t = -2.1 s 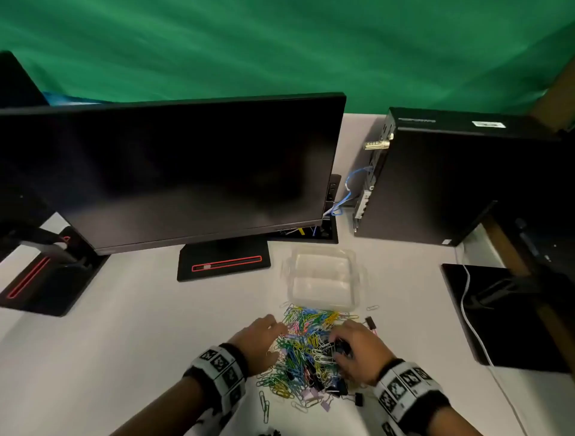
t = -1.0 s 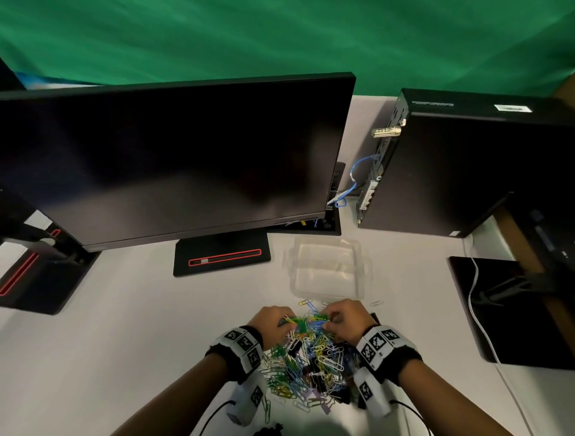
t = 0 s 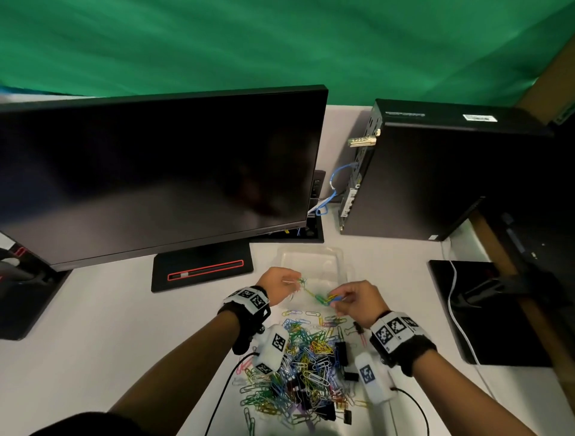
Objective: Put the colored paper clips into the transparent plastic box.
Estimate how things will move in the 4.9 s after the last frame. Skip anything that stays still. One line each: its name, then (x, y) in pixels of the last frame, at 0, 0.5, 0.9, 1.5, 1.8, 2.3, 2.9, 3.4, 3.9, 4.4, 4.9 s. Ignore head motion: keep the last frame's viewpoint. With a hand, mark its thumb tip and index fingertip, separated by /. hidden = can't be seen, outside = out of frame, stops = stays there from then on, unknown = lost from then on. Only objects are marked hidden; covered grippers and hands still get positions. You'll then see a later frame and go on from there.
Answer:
transparent plastic box: (311, 274) (311, 274) (311, 274) (311, 274) (311, 274) (311, 274) (305, 272) (303, 286) (306, 276) stops
pile of colored paper clips: (298, 370) (298, 370) (298, 370) (297, 379) (296, 379) (298, 378) (298, 378) (298, 378) (302, 376) (306, 383) (299, 378)
left hand: (296, 286)/(299, 276) (282, 324)/(291, 310) (270, 370)/(273, 319) (285, 365)/(288, 345) (275, 345)/(277, 338) (283, 307)/(287, 302) (283, 283)/(289, 276) (279, 289)/(289, 286) (298, 363)/(307, 319) (298, 359)/(301, 339) (283, 323)/(292, 327)
right hand: (333, 306)/(331, 299) (348, 287)/(330, 281) (358, 325)/(355, 310) (309, 364)/(306, 344) (316, 347)/(314, 339) (323, 303)/(317, 299) (320, 306)/(306, 305) (333, 325)/(320, 320) (319, 374)/(306, 329) (317, 347)/(316, 343) (326, 327)/(321, 327)

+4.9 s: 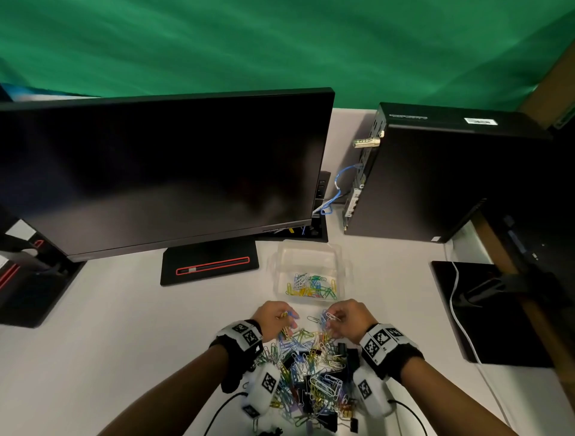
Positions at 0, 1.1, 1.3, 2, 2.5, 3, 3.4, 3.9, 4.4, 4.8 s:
transparent plastic box: (310, 272) (311, 275) (310, 282) (309, 290) (307, 292) (310, 290) stops
pile of colored paper clips: (307, 376) (307, 376) (307, 376) (307, 376) (307, 376) (307, 376) (307, 376) (305, 381) (303, 388) (304, 387)
left hand: (287, 318)/(296, 321) (297, 269)/(302, 264) (301, 287)/(304, 277) (299, 295)/(303, 291) (306, 289)/(302, 297) (301, 285)/(307, 290) (302, 304)/(304, 302) (293, 366)/(298, 349) (300, 366)/(297, 354) (280, 333)/(283, 335)
right hand: (329, 323)/(325, 322) (322, 311)/(313, 309) (325, 320)/(313, 318) (312, 266)/(302, 265) (308, 276)/(297, 272) (314, 273)/(310, 276) (324, 294)/(319, 293) (322, 355)/(311, 346) (322, 360)/(319, 352) (330, 345)/(328, 340)

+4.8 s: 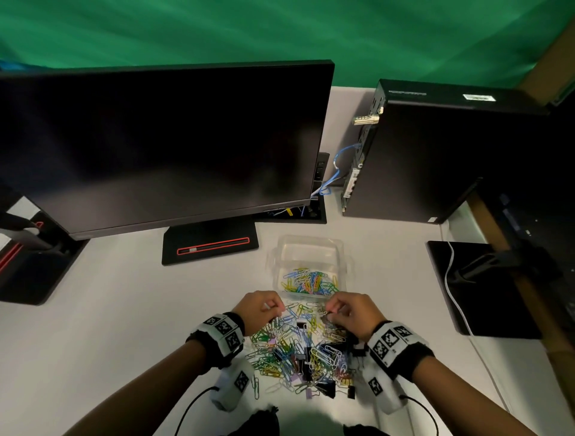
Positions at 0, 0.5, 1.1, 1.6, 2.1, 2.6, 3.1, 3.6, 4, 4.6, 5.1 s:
pile of colored paper clips: (299, 350) (299, 350) (299, 350) (309, 347) (304, 349) (284, 349) (280, 346) (278, 352) (298, 349) stops
black binder clip: hidden (246, 307) (240, 293) stops
small black binder clip: hidden hidden hidden hidden (293, 329) (252, 300) (240, 305) stops
small purple binder clip: hidden hidden hidden hidden hidden hidden hidden hidden (271, 324) (273, 316) (283, 299)
left hand: (280, 308)/(283, 310) (248, 304)/(256, 299) (298, 317)/(311, 312) (292, 322)/(305, 324) (289, 327)/(297, 322) (253, 295)/(256, 294) (263, 343)/(273, 310) (279, 331)/(276, 323) (275, 322)/(267, 319) (273, 313)/(273, 311) (281, 300)/(285, 300)
right hand: (328, 319)/(326, 314) (362, 312)/(363, 310) (354, 318)/(355, 317) (326, 321)/(320, 304) (323, 326)/(316, 317) (316, 329)/(306, 304) (306, 343)/(296, 298) (293, 335)/(289, 322) (306, 314)/(304, 308) (327, 273)/(311, 270) (322, 279)/(313, 277)

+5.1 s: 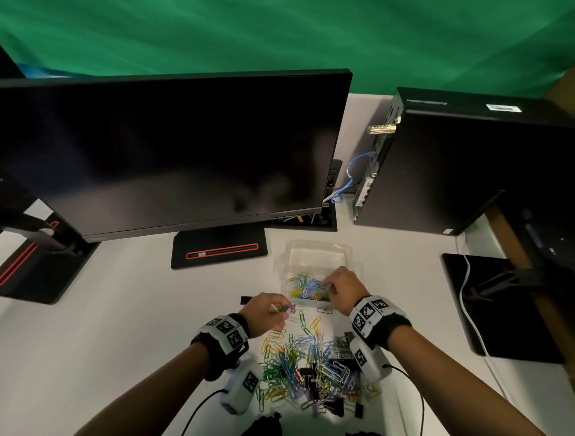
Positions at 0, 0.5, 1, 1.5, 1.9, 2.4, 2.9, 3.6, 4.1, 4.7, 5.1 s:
pile of colored paper clips: (305, 369) (305, 369) (305, 369) (305, 369) (305, 369) (302, 370) (297, 370) (295, 374) (304, 373) stops
small purple binder clip: (291, 310) (304, 308) (311, 300) (374, 311) (374, 315) (374, 321) stops
left hand: (289, 311)/(293, 310) (305, 309)/(305, 307) (308, 303)/(302, 310) (303, 279)/(305, 279) (286, 286)/(305, 284) (282, 345)/(286, 311) (293, 379)/(295, 326) (284, 331)/(287, 338) (275, 317)/(276, 330) (302, 277)/(312, 276) (307, 271)/(315, 274)
right hand: (331, 290)/(322, 287) (299, 311)/(299, 300) (310, 301)/(310, 298) (372, 310)/(368, 310) (374, 320)/(365, 310) (317, 354)/(309, 309) (307, 366)/(298, 334) (314, 364)/(301, 340) (319, 340)/(317, 337) (335, 279)/(333, 274) (346, 279)/(331, 276)

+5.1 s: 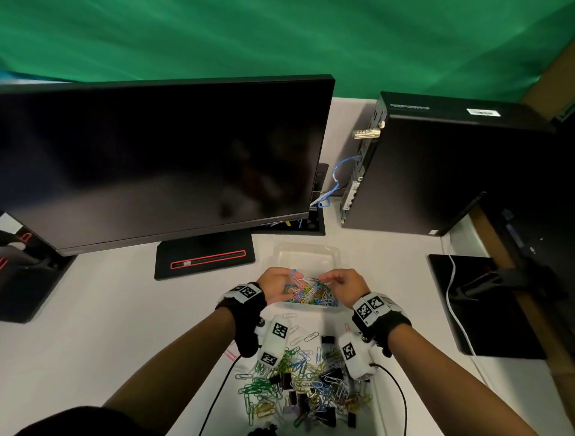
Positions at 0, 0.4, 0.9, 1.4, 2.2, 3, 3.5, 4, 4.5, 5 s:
pile of colored paper clips: (299, 385) (299, 385) (299, 385) (276, 391) (258, 398) (296, 392) stops
left hand: (295, 278)/(304, 281) (290, 279)/(297, 278) (274, 360)/(282, 346) (268, 360)/(275, 348) (244, 367)/(256, 341) (272, 353)/(275, 348) (285, 297)/(295, 303) (291, 287)/(298, 284) (293, 347)/(295, 339) (287, 376)/(288, 353)
right hand: (335, 284)/(319, 281) (317, 306)/(310, 306) (322, 321)/(307, 318) (296, 366)/(293, 358) (289, 372)/(276, 362) (315, 332)/(310, 328) (319, 292)/(315, 290) (326, 285)/(320, 287) (318, 303)/(301, 298) (317, 318)/(307, 314)

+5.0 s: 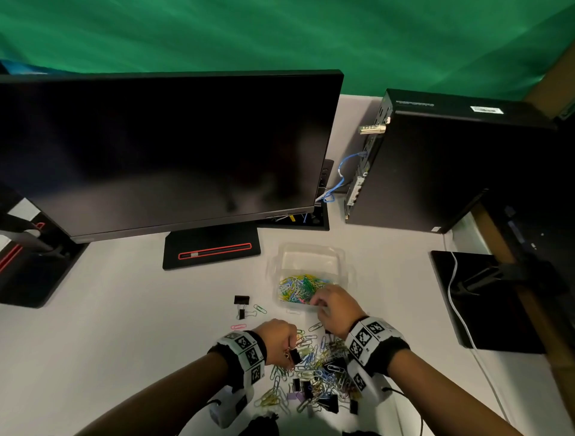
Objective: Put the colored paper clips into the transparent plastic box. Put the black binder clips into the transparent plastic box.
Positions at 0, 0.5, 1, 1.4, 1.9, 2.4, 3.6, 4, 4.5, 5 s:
pile of colored paper clips: (310, 371) (310, 371) (310, 371) (310, 371) (310, 371) (310, 371) (271, 375) stops
black binder clip: hidden (298, 356) (298, 357) (323, 330) (381, 321) hidden (388, 339) stops
small black binder clip: hidden (281, 352) (279, 352) (281, 346) (249, 321) (211, 330) hidden hidden (207, 326) (207, 326)
small black binder clip: hidden hidden hidden hidden hidden (234, 338) (218, 322) (219, 318) (220, 313) (220, 313)
left hand: (292, 364)/(293, 342) (277, 338)/(286, 340) (281, 361)/(289, 345) (291, 350)/(286, 340) (256, 323)/(252, 321) (223, 329)/(213, 320) (214, 324)/(226, 324) (239, 331)/(243, 314) (251, 372)/(256, 322) (259, 393)/(259, 325)
right hand: (321, 308)/(312, 305) (302, 358)/(294, 343) (303, 363)/(293, 346) (323, 343)/(320, 328) (374, 323)/(384, 322) (355, 338)/(362, 336) (274, 336)/(260, 313) (284, 334)/(269, 330) (291, 369)/(283, 325) (287, 382)/(280, 326)

